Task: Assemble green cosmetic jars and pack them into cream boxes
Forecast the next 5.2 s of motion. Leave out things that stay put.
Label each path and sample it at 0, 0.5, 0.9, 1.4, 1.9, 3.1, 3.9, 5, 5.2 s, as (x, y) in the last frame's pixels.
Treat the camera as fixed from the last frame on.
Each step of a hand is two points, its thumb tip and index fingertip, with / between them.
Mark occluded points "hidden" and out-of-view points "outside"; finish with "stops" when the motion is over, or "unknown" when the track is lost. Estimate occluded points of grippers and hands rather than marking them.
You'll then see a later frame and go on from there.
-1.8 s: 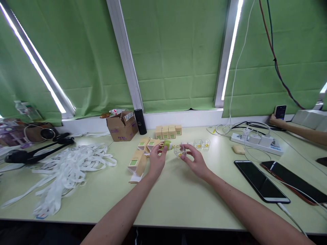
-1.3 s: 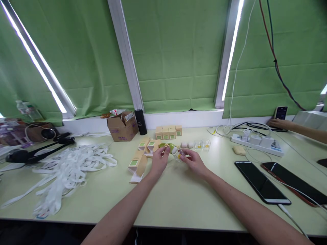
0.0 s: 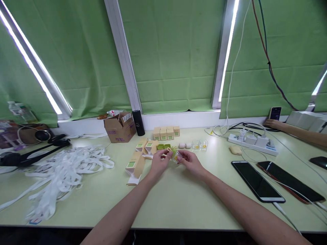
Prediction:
cream box with green label: (135, 166) (135, 166) (135, 166) (135, 166) (135, 166) (135, 166) (135, 166) (138, 159) (155, 149)
left hand: (173, 152)/(173, 154) (171, 150)/(171, 147) (176, 156)/(172, 148) (175, 155)/(173, 151) (170, 150)/(169, 147) (174, 160)/(173, 150) (170, 156)/(170, 148) (139, 167)/(137, 156) (154, 160)/(152, 147)
right hand: (177, 157)/(174, 154) (178, 156)/(176, 152) (179, 156)/(179, 150) (178, 156)/(178, 149) (185, 150)/(181, 147) (179, 161)/(180, 148) (183, 159)/(178, 148) (183, 158)/(180, 148) (180, 160)/(175, 152)

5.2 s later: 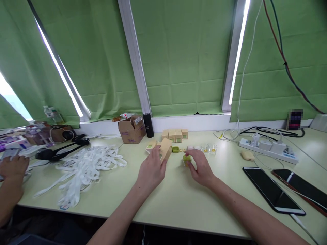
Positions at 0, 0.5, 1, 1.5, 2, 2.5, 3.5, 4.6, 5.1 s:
cream box with green label: (165, 150) (182, 142) (182, 147) (186, 157) (186, 159) (183, 150) (183, 153) stops
left hand: (163, 161)/(162, 148) (182, 153)/(179, 139) (180, 155)/(176, 143) (175, 160)/(181, 158) (177, 161)/(180, 153) (180, 157)/(173, 145) (180, 159)/(180, 150) stops
right hand: (188, 162)/(183, 154) (188, 159)/(184, 150) (189, 159)/(188, 153) (190, 161)/(188, 151) (189, 163)/(187, 149) (187, 159)/(191, 146) (189, 156)/(186, 150) stops

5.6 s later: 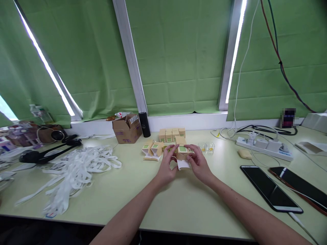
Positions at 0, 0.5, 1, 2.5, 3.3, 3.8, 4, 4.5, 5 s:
cream box with green label: (182, 152) (181, 152) (179, 151) (180, 150) (179, 151) (179, 150) (179, 148) (178, 145) (171, 146)
left hand: (180, 166)/(179, 146) (184, 163)/(178, 145) (180, 159)/(176, 146) (180, 157)/(176, 149) (180, 157)/(176, 151) (177, 155)/(176, 149) (175, 155)/(177, 147) (171, 153)/(172, 144) (174, 152)/(169, 146)
right hand: (188, 155)/(185, 147) (187, 156)/(184, 147) (188, 157)/(183, 149) (185, 157)/(183, 149) (185, 157)/(182, 150) (185, 157)/(182, 149) (185, 157)/(182, 148) (185, 166)/(184, 146) (184, 170)/(176, 161)

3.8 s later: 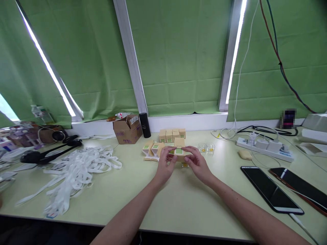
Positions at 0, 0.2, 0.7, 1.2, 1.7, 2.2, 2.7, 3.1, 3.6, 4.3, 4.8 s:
green jar lid: (185, 162) (185, 162) (185, 162) (185, 160) (184, 159) (189, 158) (191, 151) (187, 149) (186, 150) (187, 153) (184, 160)
clear cosmetic jar base: (185, 165) (185, 165) (185, 165) (185, 164) (184, 164) (189, 162) (190, 155) (187, 153) (186, 155) (187, 157) hidden
cream box with green label: (179, 150) (179, 149) (178, 145) (171, 147) (171, 153) (177, 158) (180, 161) (183, 165) (184, 166) stops
left hand: (177, 155)/(177, 150) (175, 155)/(177, 148) (171, 153)/(173, 145) (174, 153)/(169, 146) (170, 159)/(168, 152) (175, 162)/(172, 150) (174, 154)/(175, 150) (179, 157)/(178, 155) (181, 159)/(179, 156) (174, 163)/(178, 152) (175, 163)/(179, 152)
right hand: (186, 157)/(182, 150) (186, 158)/(182, 148) (185, 166)/(184, 147) (185, 170)/(176, 161) (188, 164)/(184, 152) (192, 162)/(189, 153) (192, 155)/(192, 147) (190, 156)/(192, 146) (189, 157)/(190, 147) (189, 159)/(188, 151) (189, 166)/(184, 160)

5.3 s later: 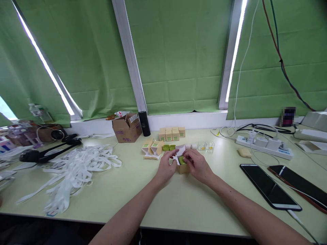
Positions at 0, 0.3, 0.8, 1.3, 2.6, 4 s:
left hand: (174, 161)/(179, 151) (175, 161)/(179, 151) (174, 160)/(178, 150) (172, 157)/(176, 150) (177, 158)/(174, 151) (175, 157)/(176, 157)
right hand: (186, 158)/(185, 161) (185, 158)/(183, 162) (185, 157)/(182, 160) (189, 153)/(186, 149) (185, 157)/(186, 153) (185, 158)/(185, 159)

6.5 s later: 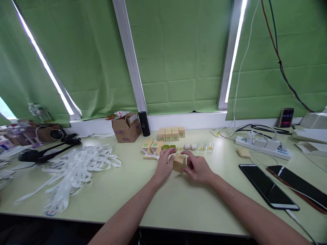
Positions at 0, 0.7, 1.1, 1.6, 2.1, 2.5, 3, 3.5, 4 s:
cream box with green label: (179, 163) (181, 162) (181, 162) (180, 163) (187, 133) (184, 137) (182, 137) stops
left hand: (173, 155)/(176, 150) (168, 153)/(171, 153) (166, 153)/(170, 153) (166, 154)/(171, 154) (166, 154)/(170, 154) (167, 155)/(171, 155) (168, 155)/(172, 155) (171, 159)/(175, 159) (171, 160)/(175, 160)
right hand: (185, 168)/(182, 156) (191, 160)/(186, 152) (191, 157)/(188, 151) (184, 165)/(181, 155) (188, 134)/(188, 127) (187, 139)/(187, 134) (185, 141)/(183, 138) (186, 141)/(183, 139) (188, 159)/(186, 162)

